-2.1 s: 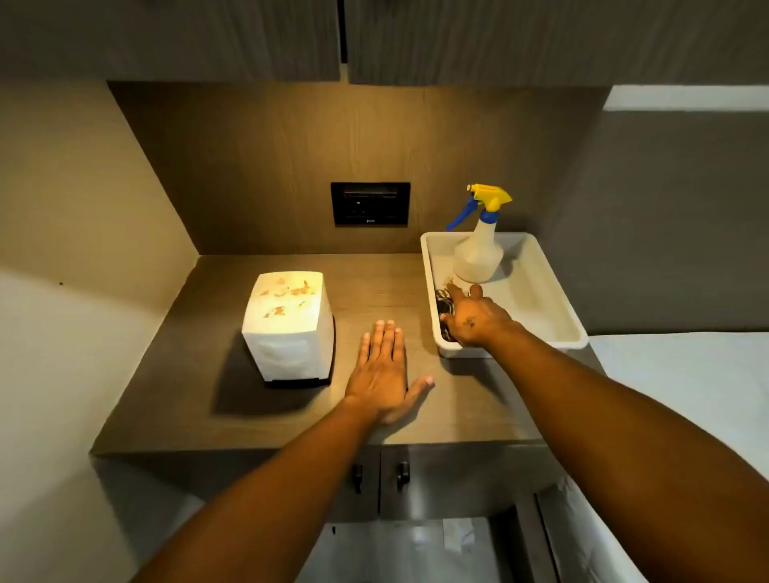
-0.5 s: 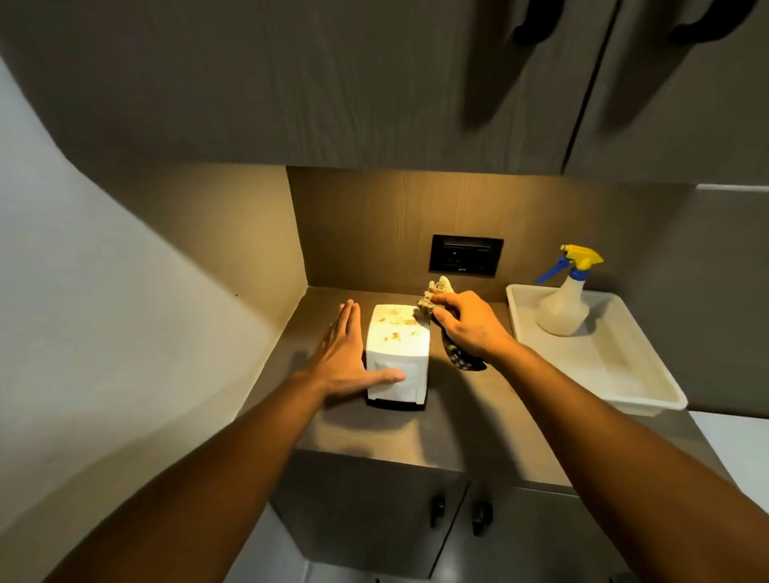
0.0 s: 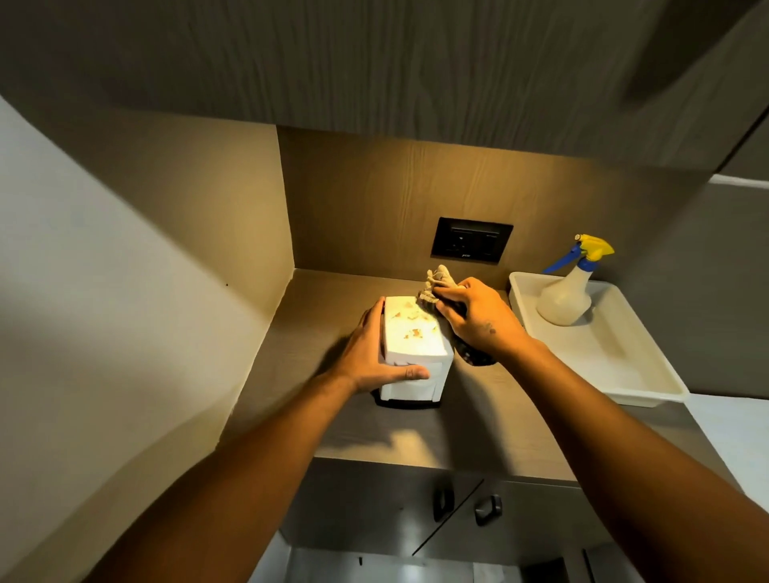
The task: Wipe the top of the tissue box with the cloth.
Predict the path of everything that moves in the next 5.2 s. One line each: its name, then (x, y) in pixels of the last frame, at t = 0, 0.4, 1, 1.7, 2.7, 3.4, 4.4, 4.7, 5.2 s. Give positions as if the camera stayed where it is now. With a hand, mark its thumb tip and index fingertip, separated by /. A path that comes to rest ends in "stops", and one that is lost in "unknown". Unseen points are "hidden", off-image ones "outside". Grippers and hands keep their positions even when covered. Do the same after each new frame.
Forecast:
dark checkered cloth: (452, 322) (445, 320) (425, 330) (421, 326) (431, 336) (435, 339) (440, 326) (422, 334) (437, 334)
left hand: (427, 372)/(385, 299) (427, 379)/(386, 306) (429, 382)/(389, 314) (426, 381)/(389, 311) (430, 383)/(388, 311) stops
right hand: (436, 303)/(433, 286) (431, 305)/(425, 288) (414, 319)/(402, 306) (411, 316)/(396, 289) (422, 327)/(406, 300) (435, 356)/(437, 308) (426, 300)/(412, 283) (405, 311)/(390, 292) (418, 301)/(406, 283)

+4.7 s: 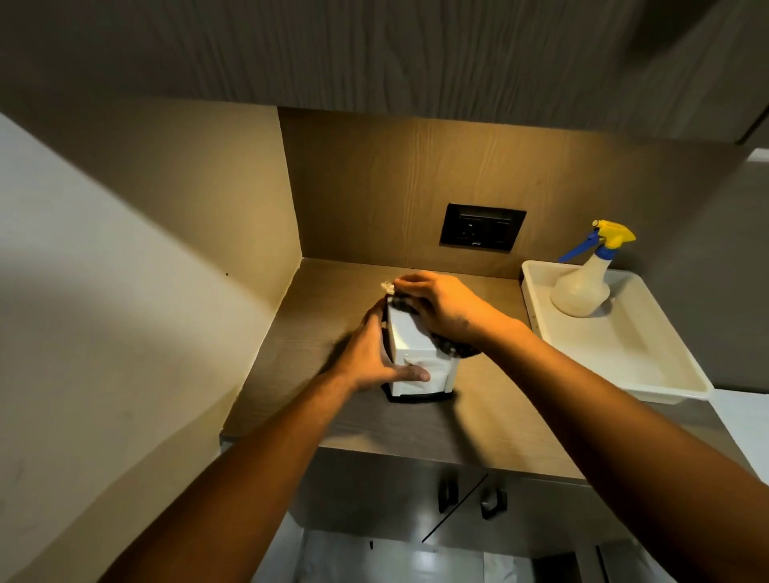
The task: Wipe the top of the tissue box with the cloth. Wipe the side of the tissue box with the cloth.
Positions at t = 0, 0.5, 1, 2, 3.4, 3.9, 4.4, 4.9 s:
dark checkered cloth: (425, 325) (441, 324) (526, 413) (434, 406) (439, 348) stops
left hand: (436, 377)/(396, 301) (436, 378)/(394, 302) (440, 348)/(385, 275) (429, 322)/(427, 286) stops
right hand: (408, 301)/(393, 281) (422, 291)/(410, 271) (527, 377)/(528, 351) (458, 380)/(467, 360) (460, 312)/(460, 297) stops

